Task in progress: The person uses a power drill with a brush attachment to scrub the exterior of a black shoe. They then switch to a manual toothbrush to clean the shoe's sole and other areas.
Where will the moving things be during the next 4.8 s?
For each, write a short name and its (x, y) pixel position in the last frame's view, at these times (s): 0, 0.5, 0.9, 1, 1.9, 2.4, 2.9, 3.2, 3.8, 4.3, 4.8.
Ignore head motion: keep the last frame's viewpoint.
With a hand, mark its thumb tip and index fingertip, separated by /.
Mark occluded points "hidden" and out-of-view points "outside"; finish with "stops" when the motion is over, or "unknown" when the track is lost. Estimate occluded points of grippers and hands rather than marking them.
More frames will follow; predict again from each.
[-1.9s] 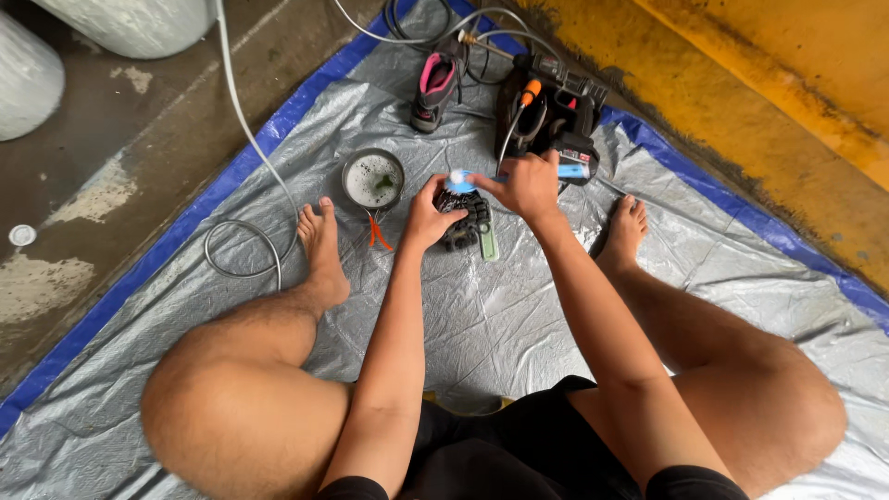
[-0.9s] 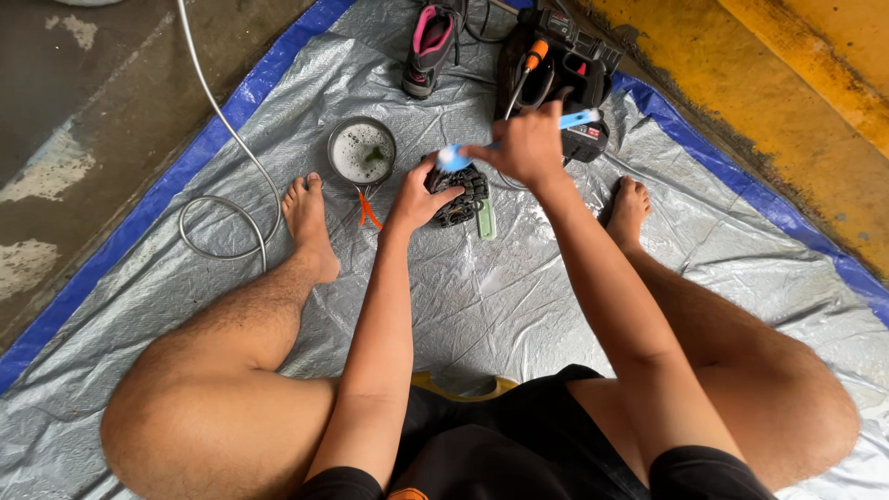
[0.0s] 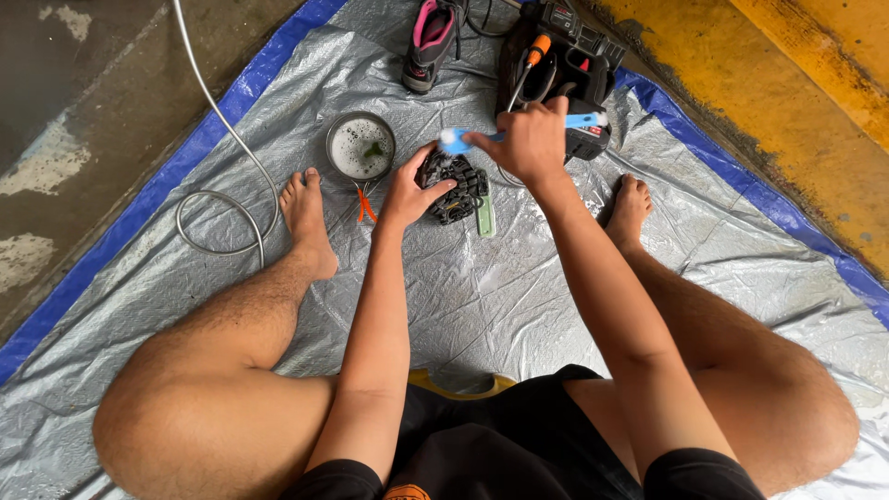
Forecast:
blue long-handled scrub brush: (522, 131) (516, 121) (519, 133) (509, 136) (515, 146) (517, 136) (517, 135) (517, 143) (478, 148) (491, 155) (506, 156)
left hand: (455, 181)/(444, 142) (464, 185)/(453, 158) (466, 187)/(452, 151) (467, 188)/(452, 157) (473, 174)/(458, 142) (475, 171)/(461, 146) (472, 172)/(459, 149) (477, 177)/(460, 151) (470, 180)/(468, 146) (476, 185)/(468, 149) (478, 185)/(467, 151)
right hand: (464, 140)/(503, 138) (448, 147)/(510, 142) (459, 149)/(499, 146) (447, 156)/(486, 149) (457, 154)/(498, 153) (455, 155)/(499, 147) (457, 154)/(500, 146) (461, 139)/(499, 149) (438, 173)/(475, 159) (471, 152)/(476, 162) (473, 148)/(488, 157)

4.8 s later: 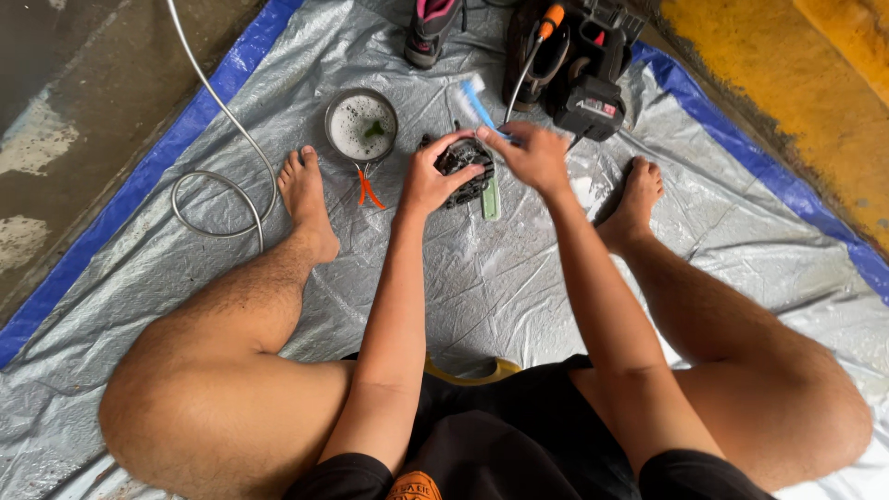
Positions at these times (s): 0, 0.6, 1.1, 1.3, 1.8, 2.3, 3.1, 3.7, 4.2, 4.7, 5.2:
blue long-handled scrub brush: (515, 139) (551, 114) (523, 129) (545, 130) (542, 117) (548, 96) (556, 93) (556, 116) (520, 147) (537, 140) (520, 144)
left hand: (485, 170)/(475, 133) (485, 167)/(469, 133) (487, 172)/(474, 143) (479, 168)/(465, 134) (484, 160)/(472, 124) (492, 160)/(480, 138) (483, 159)/(468, 130) (468, 161)/(453, 127) (464, 167)/(448, 125) (460, 163)/(452, 117) (463, 170)/(458, 122)
right hand: (480, 129)/(496, 139) (484, 125)/(545, 135) (462, 140)/(505, 141) (490, 132)/(533, 135) (482, 139)/(523, 127) (477, 129)/(539, 128) (484, 114)/(541, 109) (499, 119)/(543, 117) (474, 150)/(506, 143) (491, 143)/(528, 144) (468, 152)/(503, 148)

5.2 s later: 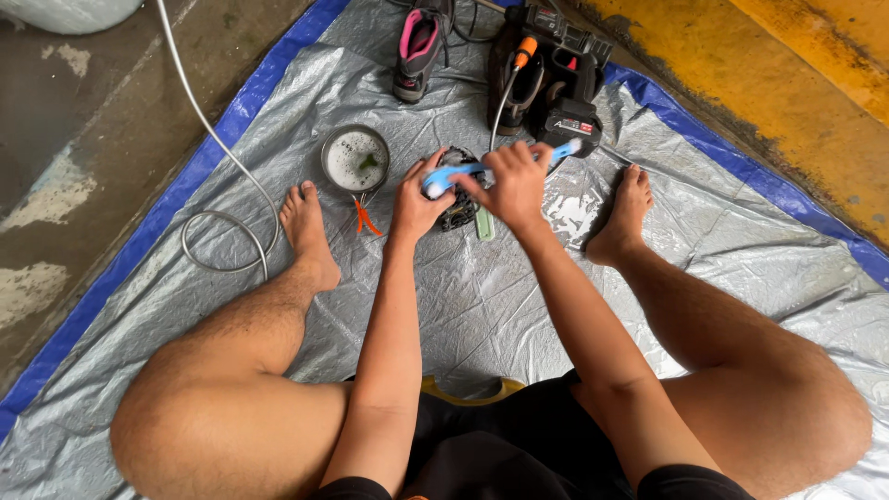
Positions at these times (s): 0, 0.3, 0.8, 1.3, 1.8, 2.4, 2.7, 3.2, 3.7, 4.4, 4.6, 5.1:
blue long-handled scrub brush: (501, 165) (496, 170) (522, 158) (512, 160) (509, 174) (481, 187) (493, 178) (495, 185) (499, 174) (486, 190) (487, 196) (499, 200)
black shoe with pink lining: (453, 190) (454, 192) (451, 193) (451, 192) (449, 192) (434, 197) (429, 196) (431, 195) (445, 196) (441, 191) (439, 187) (437, 184)
left hand: (451, 194)/(443, 150) (450, 201)/(443, 153) (442, 190)/(434, 146) (439, 190)/(446, 143) (432, 186)/(438, 140) (426, 178)/(417, 156) (426, 178)/(418, 153) (432, 187)/(427, 159) (445, 177)/(431, 159) (429, 173)/(414, 135) (427, 172)/(408, 133) (420, 171)/(411, 131)
right hand: (453, 176)/(486, 170) (445, 184)/(479, 176) (481, 158)/(514, 160) (463, 168)/(496, 162) (472, 172)/(504, 175) (467, 192)/(453, 176) (482, 180)/(462, 168) (476, 186)/(462, 172) (473, 171)/(455, 161) (479, 183)/(452, 161) (481, 193)/(456, 174) (489, 190)/(472, 173)

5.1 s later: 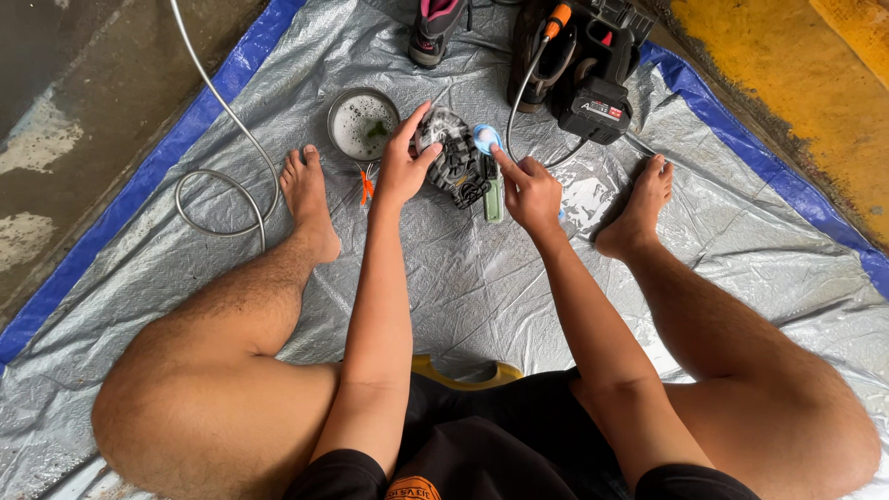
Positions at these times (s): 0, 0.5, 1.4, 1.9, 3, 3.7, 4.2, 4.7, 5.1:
blue long-handled scrub brush: (517, 181) (490, 169) (487, 185) (486, 181) (456, 189) (456, 193) (457, 189) (497, 154) (472, 179)
black shoe with pink lining: (453, 158) (437, 164) (439, 165) (437, 163) (439, 144) stops
left hand: (436, 142)/(429, 97) (414, 155)/(433, 112) (429, 151)/(434, 120) (428, 131)/(426, 102) (424, 112)/(420, 105) (432, 115)/(433, 103) (438, 119)/(436, 103) (432, 113)/(430, 99) (426, 111)/(424, 102)
right hand: (507, 169)/(491, 149) (467, 159)/(463, 135) (468, 173)/(463, 148) (476, 169)/(469, 142) (441, 171)/(443, 144) (443, 169)/(447, 147) (447, 162)/(450, 142) (502, 136)/(484, 123) (473, 149)/(467, 137)

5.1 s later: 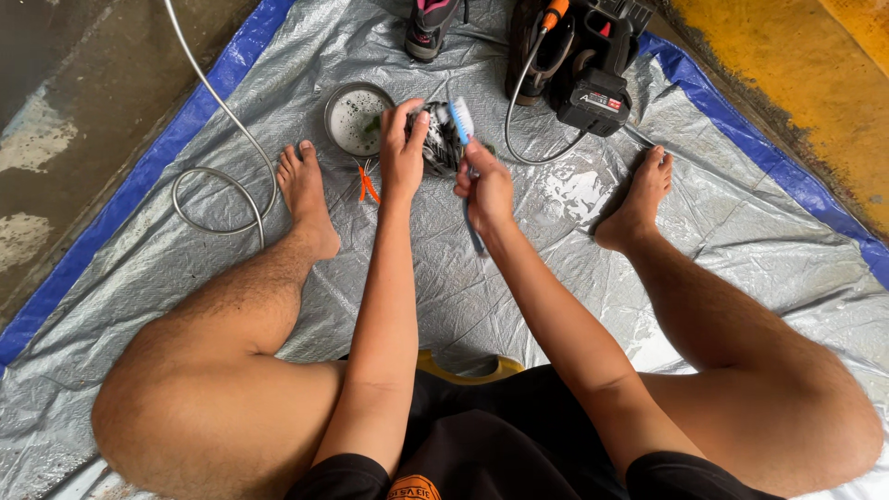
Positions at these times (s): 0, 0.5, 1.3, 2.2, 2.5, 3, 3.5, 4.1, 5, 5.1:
blue long-handled scrub brush: (469, 175) (462, 172) (482, 169) (476, 177) (479, 168) (475, 167) (480, 173) (484, 193) (472, 186) (473, 197)
right hand: (471, 145)/(464, 133) (469, 139)/(463, 131) (473, 149)/(475, 137) (458, 160)/(462, 146) (464, 150)/(465, 133) (458, 150)/(460, 131) (458, 157)/(462, 139) (463, 172)/(461, 159) (452, 174)/(459, 140) (452, 184)/(456, 148)

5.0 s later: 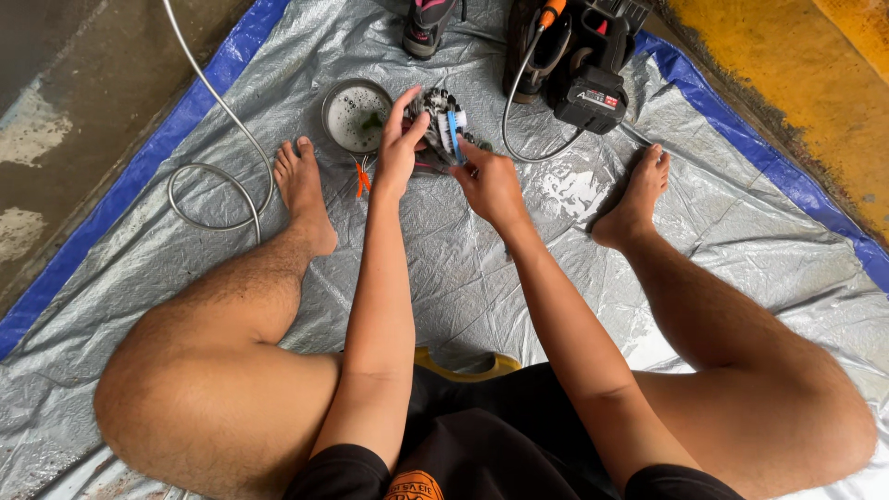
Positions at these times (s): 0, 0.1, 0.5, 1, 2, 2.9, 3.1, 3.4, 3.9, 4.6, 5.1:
blue long-handled scrub brush: (471, 182) (472, 192) (472, 161) (481, 159) (495, 157) (511, 156) (526, 151) (514, 151) (504, 144) (521, 135) (533, 142)
black shoe with pink lining: (438, 132) (436, 132) (433, 130) (442, 154) (451, 159) (462, 164) (467, 163) (463, 163) (457, 164) stops
left hand: (426, 114)/(422, 87) (424, 110)/(422, 85) (433, 109)/(425, 84) (430, 100)/(433, 99) (437, 109)/(435, 105) (480, 149)/(442, 110) (486, 148)/(443, 106) (485, 145)/(439, 109) (475, 141)/(446, 109) (478, 139)/(443, 109) (471, 139)/(438, 107)
right hand: (451, 169)/(458, 136) (451, 179)/(455, 144) (452, 141)/(461, 108) (469, 148)/(470, 116) (471, 146)/(470, 118) (486, 149)/(481, 128) (501, 145)/(497, 127) (490, 139)/(489, 122) (478, 139)/(480, 123) (483, 131)/(487, 124) (504, 131)/(509, 128)

